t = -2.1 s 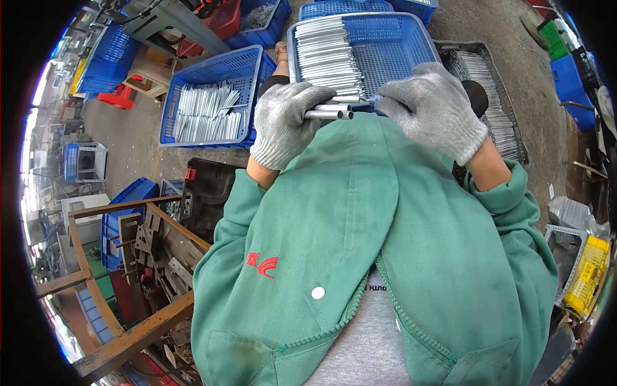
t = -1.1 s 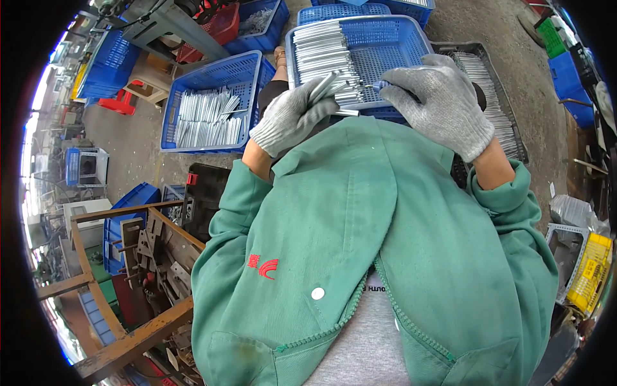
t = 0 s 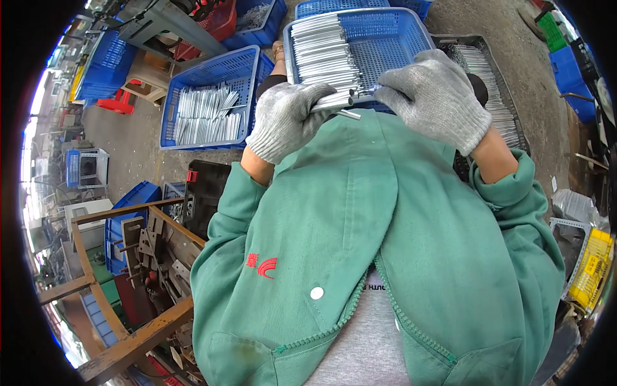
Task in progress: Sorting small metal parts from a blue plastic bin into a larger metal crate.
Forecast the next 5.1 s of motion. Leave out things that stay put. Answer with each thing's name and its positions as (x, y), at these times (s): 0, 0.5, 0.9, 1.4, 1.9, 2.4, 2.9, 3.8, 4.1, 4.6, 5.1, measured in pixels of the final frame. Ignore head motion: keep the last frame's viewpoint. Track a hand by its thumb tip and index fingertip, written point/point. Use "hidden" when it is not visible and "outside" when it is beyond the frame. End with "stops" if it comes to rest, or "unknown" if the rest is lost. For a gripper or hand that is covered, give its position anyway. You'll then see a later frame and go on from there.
blue-handled deburring tool: (378, 89) (376, 86) (372, 86) (383, 65) (392, 78) (384, 84) (381, 89) (378, 81) (373, 86) (382, 86) (383, 84)
small handful of metal tubes: (330, 101) (330, 102) (328, 101) (322, 69) (330, 76) (322, 83) (326, 92) (327, 98) (326, 97) (328, 88) (322, 87)
left hand: (334, 108)/(328, 94) (332, 107)/(329, 93) (333, 107)/(329, 92) (323, 78)/(316, 71) (329, 81)/(324, 74) (334, 96)/(328, 88) (336, 96)/(334, 88) (331, 95)/(335, 81) (333, 90)/(333, 79) (322, 91)/(322, 85) (332, 88)/(329, 85)
right hand: (386, 92)/(392, 90) (383, 86)/(388, 83) (381, 82)/(386, 85) (390, 67)/(399, 78) (397, 83)/(401, 79) (388, 87)/(392, 85) (390, 93)/(393, 87) (387, 85)/(393, 83) (381, 92)/(385, 90) (388, 88)/(395, 89) (390, 86)/(400, 93)

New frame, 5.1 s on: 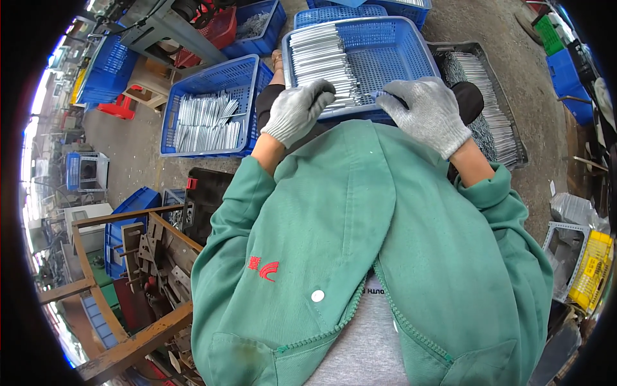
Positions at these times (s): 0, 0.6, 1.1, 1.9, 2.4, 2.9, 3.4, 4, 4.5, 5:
blue-handled deburring tool: (379, 95) (375, 95) (367, 102) (365, 97) (371, 93) (369, 103) (368, 90) (365, 85) (363, 80) (362, 94)
small handful of metal tubes: (319, 97) (316, 102) (305, 105) (312, 103) (316, 107) (317, 104) (316, 104) (317, 101) stops
left hand: (329, 98)/(327, 96) (333, 108)/(329, 99) (331, 108)/(323, 94) (323, 103)/(319, 92) (328, 114)/(330, 100) (327, 115)/(330, 97) (324, 115)/(331, 97) (322, 110)/(327, 89) (330, 106)/(330, 94) (332, 106)/(327, 89)
right hand: (385, 97)/(395, 103) (381, 100)/(389, 93) (376, 107)/(386, 99) (374, 103)/(383, 93) (380, 96)/(385, 84) (382, 108)/(385, 93) (375, 95)/(382, 81) (374, 88)/(381, 80) (362, 87)/(371, 70) (371, 100)/(379, 86)

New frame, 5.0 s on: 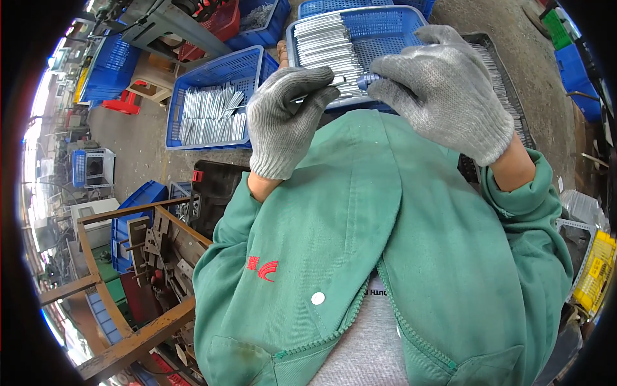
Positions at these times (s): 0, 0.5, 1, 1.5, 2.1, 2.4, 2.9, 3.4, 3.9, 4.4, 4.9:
blue-handled deburring tool: (368, 82) (364, 68) (364, 34) (366, 43) (370, 55) (372, 63) (368, 58) (376, 38) (400, 76) (350, 75) (309, 71)
small handful of metal tubes: (324, 86) (321, 83) (342, 64) (346, 68) (350, 78) (346, 80) (340, 76) (343, 71) (328, 81) hidden hidden
blue perforated basket with stacked tubes: (362, 55) (362, 55) (362, 55) (362, 55) (362, 55) (362, 55) (362, 55) (362, 55) (362, 55) (362, 55) (347, 52)
left hand: (337, 95)/(332, 77) (335, 81)/(336, 69) (344, 63)/(353, 68) (344, 67)/(351, 74) (351, 75)/(355, 82) (353, 80)/(353, 80) (348, 79)/(350, 67) (347, 75)/(349, 69) (348, 83)/(347, 72) (356, 84)/(355, 80) (313, 68)/(319, 70)
right hand: (378, 89)/(387, 74) (376, 79)/(382, 73) (378, 48)/(380, 51) (379, 53)/(383, 53) (381, 59)/(384, 57) (383, 70)/(388, 68) (380, 67)/(388, 68) (388, 49)/(392, 52) (404, 84)/(409, 87) (364, 87)/(357, 70) (364, 95)/(353, 75)

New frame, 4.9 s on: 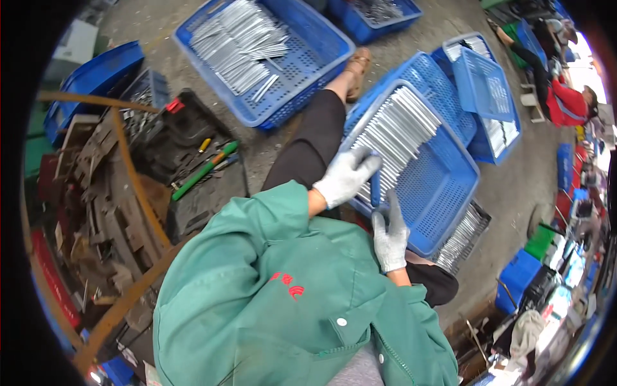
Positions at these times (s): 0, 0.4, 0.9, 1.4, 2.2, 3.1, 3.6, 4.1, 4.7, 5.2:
blue-handled deburring tool: (375, 181) (366, 66) (411, 55) (436, 93) stops
blue perforated basket with stacked tubes: (410, 169) (413, 169) (409, 179) (407, 180) (423, 178) (439, 183) stops
left hand: (377, 165)/(377, 162) (366, 79)/(366, 78) (401, 76)/(399, 74) (413, 90)/(409, 96) (410, 103)/(406, 101) (392, 87)/(384, 75) (292, 66)/(290, 60) (294, 98)/(290, 96) (279, 116)/(278, 111) (258, 126)/(259, 119)
right hand: (380, 218)/(392, 194) (392, 230)/(378, 233) (386, 229)/(376, 226) (383, 232)/(378, 227) (404, 228)/(406, 223) (430, 229)/(428, 227) (428, 296)/(433, 298) (432, 298)/(442, 302) stops

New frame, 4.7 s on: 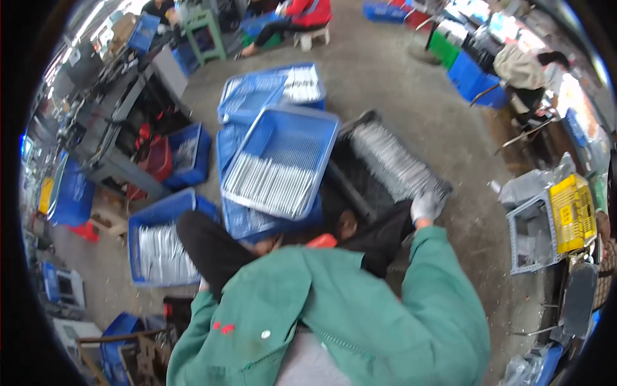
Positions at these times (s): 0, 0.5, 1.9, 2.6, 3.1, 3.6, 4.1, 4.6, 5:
blue perforated basket with stacked tubes: (281, 162) (281, 162) (287, 163) (251, 172) (263, 164) (263, 164) (263, 164) (263, 164) (270, 168)
upturned blue crate: (260, 198) (260, 198) (255, 186) (220, 187) (224, 173) stops
left hand: (211, 260)/(211, 260) (211, 277)/(210, 275) (264, 230)/(268, 230) (211, 223)/(219, 216) (154, 215)/(161, 211) (208, 187)/(208, 181) (264, 155)/(276, 154) (232, 170)/(231, 168) (228, 179)/(217, 171)
right hand: (421, 191)/(431, 181) (423, 189)/(432, 176) (325, 191)/(324, 189) (272, 207)/(274, 207) (394, 187)/(398, 172) (407, 188)/(419, 176) (393, 179)/(407, 162) (399, 184)/(412, 167) (360, 176)/(369, 175)

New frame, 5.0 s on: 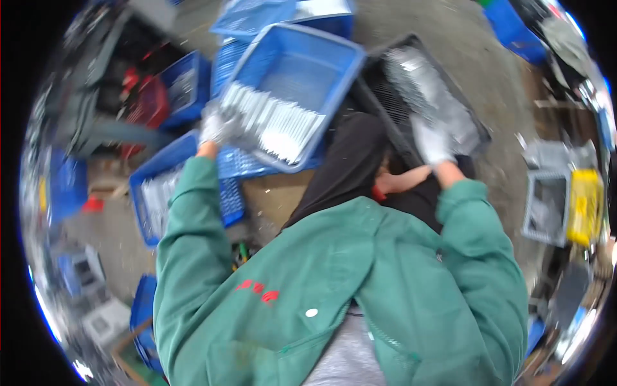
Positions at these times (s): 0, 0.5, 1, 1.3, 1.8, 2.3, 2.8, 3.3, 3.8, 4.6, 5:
large bundle of metal tubes: (272, 121) (276, 124) (273, 125) (273, 125) (269, 130) (264, 130) (262, 114) (383, 78) (396, 111) (367, 102) (365, 105)
left hand: (238, 114)/(223, 106) (259, 112)/(228, 94) (265, 111)/(227, 98) (268, 115)/(237, 110) (270, 111)/(254, 120) (243, 105)/(249, 121) (242, 89)/(253, 99) (380, 39)/(371, 59) (405, 79)/(397, 96) (379, 79)/(362, 91) (368, 84)/(350, 80)
right hand: (413, 117)/(420, 115) (292, 135)/(294, 135) (284, 132)/(296, 137) (280, 128)/(293, 136) (271, 127)/(286, 136) (272, 119)/(272, 124) (277, 96)/(270, 101) (409, 72)/(397, 72) (412, 116)/(406, 112) (378, 105)/(373, 105) (377, 108)/(376, 113)

